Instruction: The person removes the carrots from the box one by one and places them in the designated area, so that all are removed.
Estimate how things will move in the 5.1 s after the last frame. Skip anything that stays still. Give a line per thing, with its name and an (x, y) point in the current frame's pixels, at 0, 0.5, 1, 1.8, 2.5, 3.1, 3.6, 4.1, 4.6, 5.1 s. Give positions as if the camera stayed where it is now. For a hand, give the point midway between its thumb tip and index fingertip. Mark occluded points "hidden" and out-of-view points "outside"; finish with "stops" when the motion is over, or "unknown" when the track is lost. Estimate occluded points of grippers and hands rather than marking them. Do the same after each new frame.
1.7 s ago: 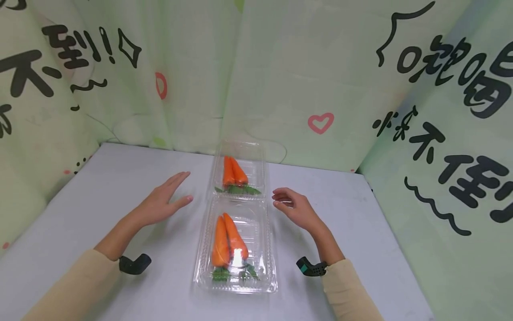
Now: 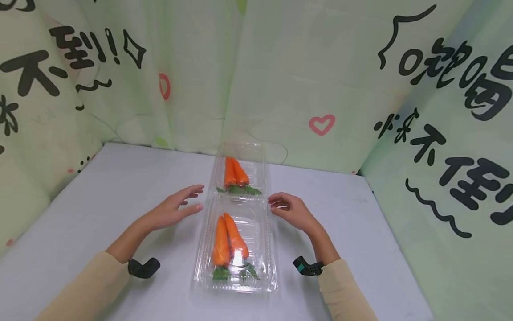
left hand: (211, 196) (213, 200) (220, 203) (223, 208) (222, 207) unknown

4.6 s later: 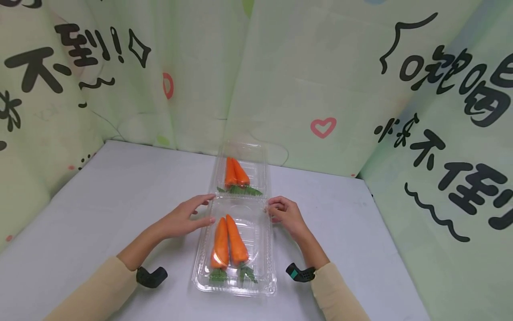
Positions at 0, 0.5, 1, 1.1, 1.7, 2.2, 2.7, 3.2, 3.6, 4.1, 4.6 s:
clear plastic clamshell box: (236, 245) (236, 246) (234, 243) (233, 243) (228, 241) (224, 239) (219, 238) (213, 237) (211, 237) (207, 237) (202, 238)
left hand: (223, 206) (221, 205) (219, 204) (218, 204) (214, 200) (208, 196) (201, 188) (197, 181) (190, 179) (182, 178) (175, 179)

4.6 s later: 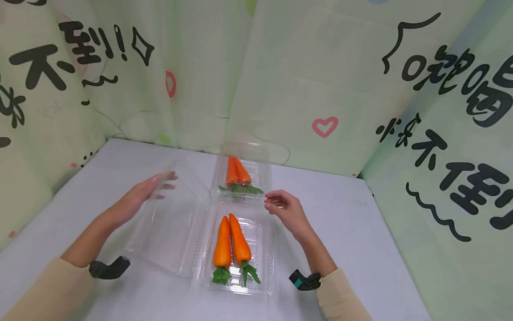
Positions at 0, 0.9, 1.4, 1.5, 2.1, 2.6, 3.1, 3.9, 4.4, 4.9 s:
clear plastic clamshell box: (204, 235) (199, 238) (196, 240) (196, 241) (197, 242) (198, 243) stops
left hand: (177, 177) (164, 179) (159, 181) (159, 182) (157, 192) (156, 199) stops
right hand: (272, 199) (260, 204) (255, 206) (255, 207) (250, 210) (245, 214) (244, 220) (238, 228) (240, 223) (246, 218)

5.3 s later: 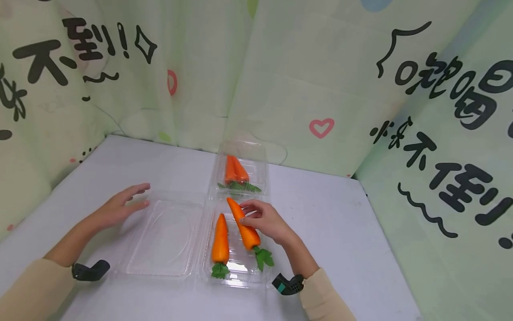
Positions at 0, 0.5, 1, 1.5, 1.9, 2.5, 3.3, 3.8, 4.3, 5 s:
orange carrot with green leaves: (246, 228) (253, 226) (259, 224) (267, 223) (270, 223) (276, 224) (283, 225) (286, 226) stops
left hand: (160, 193) (171, 190) (179, 188) (188, 188) (192, 187) (199, 186) (206, 184) (211, 183) (213, 182) (217, 181)
right hand: (247, 212) (252, 210) (257, 209) (265, 208) (268, 209) (275, 210) (282, 212) (285, 213) stops

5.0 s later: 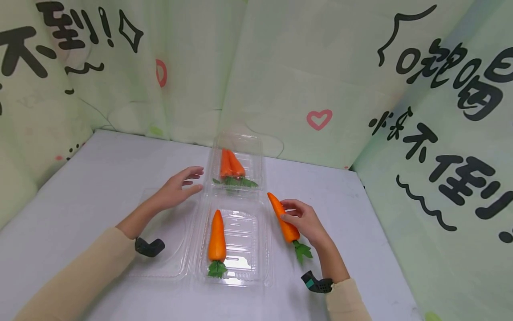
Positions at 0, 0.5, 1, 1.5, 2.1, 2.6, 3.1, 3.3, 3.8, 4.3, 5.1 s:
right hand: (286, 208) (287, 210) (286, 213) (285, 216) (286, 212) (285, 208) (281, 204) (277, 204) (267, 205) (257, 206) (245, 209)

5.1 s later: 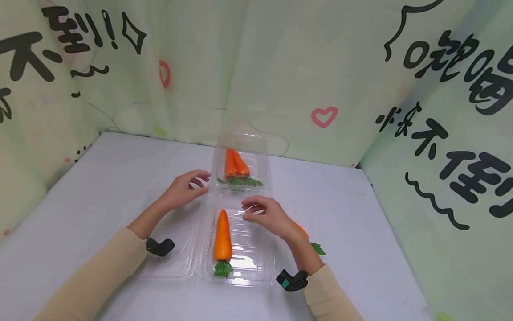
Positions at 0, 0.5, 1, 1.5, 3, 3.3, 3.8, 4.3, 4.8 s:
orange carrot with green leaves: (223, 240) (223, 240) (223, 240) (223, 240) (220, 243) (219, 242) (223, 239) (228, 232) (237, 226)
right hand: (250, 209) (244, 212) (240, 215) (236, 218) (229, 226) (226, 228) (226, 225) (231, 218) (238, 211)

